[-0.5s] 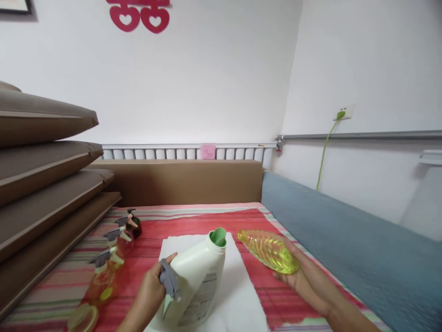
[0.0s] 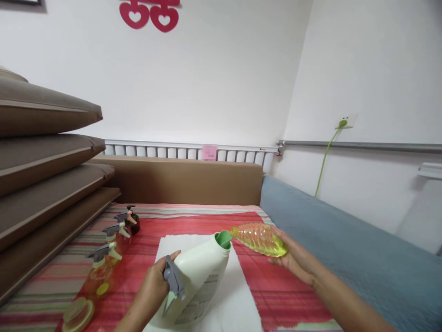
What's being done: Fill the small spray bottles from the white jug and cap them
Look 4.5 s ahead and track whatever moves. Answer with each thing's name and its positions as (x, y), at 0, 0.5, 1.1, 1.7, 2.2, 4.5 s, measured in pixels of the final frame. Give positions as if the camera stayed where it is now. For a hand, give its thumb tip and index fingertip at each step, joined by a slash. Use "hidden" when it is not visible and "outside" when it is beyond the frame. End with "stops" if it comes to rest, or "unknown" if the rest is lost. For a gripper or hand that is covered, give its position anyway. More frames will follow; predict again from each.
white detergent jug with green spout: (195, 280) (196, 279) (196, 280) (196, 280) (194, 280) (198, 244)
ribbed yellow-green spray bottle: (261, 239) (259, 234) (257, 231) (257, 226) (255, 222) (259, 253)
gray and pale green spray head with tube: (174, 279) (175, 278) (175, 279) (174, 279) (172, 279) (170, 240)
left hand: (173, 277)/(180, 255) (173, 276)/(181, 254) (172, 278)/(181, 253) (169, 279)/(180, 254) (170, 279)/(179, 254) (180, 237)/(172, 223)
right hand: (269, 229)/(263, 227) (265, 222)/(262, 221) (263, 217)/(259, 215) (260, 213)/(259, 210) (256, 210)/(258, 204) (270, 248)/(258, 241)

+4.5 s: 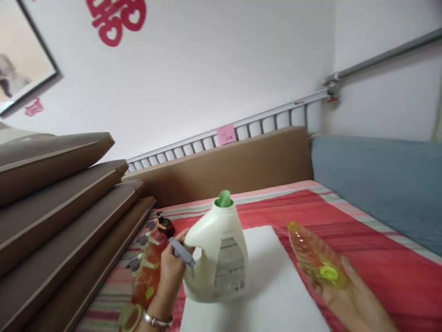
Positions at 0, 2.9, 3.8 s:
white detergent jug with green spout: (218, 254) (213, 234) (213, 234)
ribbed yellow-green spray bottle: (316, 259) (225, 296) outside
gray and pale green spray head with tube: (182, 253) hidden outside
right hand: (335, 251)/(311, 240) (224, 313)/(238, 279) outside

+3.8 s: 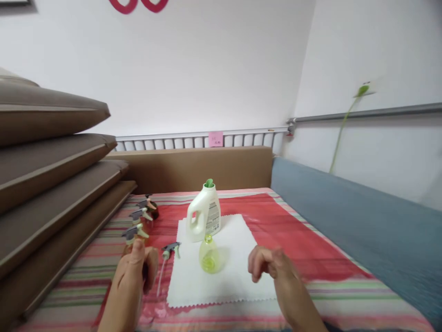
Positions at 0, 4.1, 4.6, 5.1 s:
white detergent jug with green spout: (205, 213) hidden (246, 252) (246, 247)
ribbed yellow-green spray bottle: (210, 255) (201, 256) (204, 258) (206, 259)
left hand: (139, 243)/(148, 287) (198, 268)/(193, 240) (201, 267)/(198, 240) (203, 270)/(200, 241)

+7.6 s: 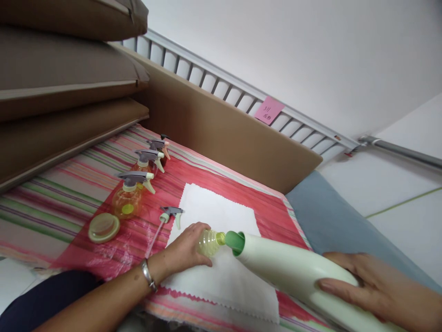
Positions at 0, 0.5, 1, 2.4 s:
right hand: (318, 284)/(326, 292) (319, 285)/(324, 290) (318, 285)/(322, 290) (326, 291)/(323, 287)

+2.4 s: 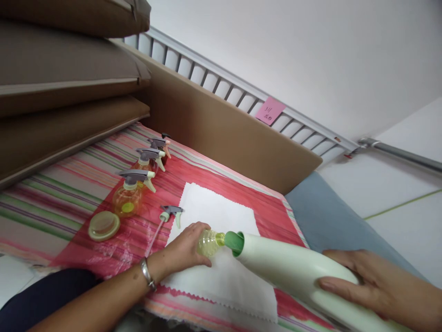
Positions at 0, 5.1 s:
white detergent jug with green spout: (304, 279) (247, 206)
ribbed yellow-green spray bottle: (209, 243) (194, 252)
gray and pale green spray head with tube: (170, 213) (161, 214)
left hand: (211, 267)/(212, 231) (197, 283)/(197, 235)
right hand: (325, 291)/(322, 287) (172, 219)/(161, 207)

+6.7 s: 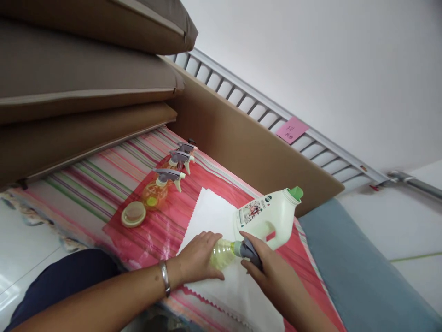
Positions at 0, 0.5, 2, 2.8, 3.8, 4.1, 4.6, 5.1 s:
gray and pale green spray head with tube: (249, 252) (247, 246) (247, 246) (249, 255) (244, 243) (247, 254) (243, 250) (243, 249)
right hand: (247, 258)/(240, 235) (242, 246)/(247, 250) (244, 236)/(249, 220) (268, 241)/(238, 236) (257, 236)/(247, 221) (245, 255)/(247, 219) (245, 250)/(237, 229) (245, 248)/(239, 224)

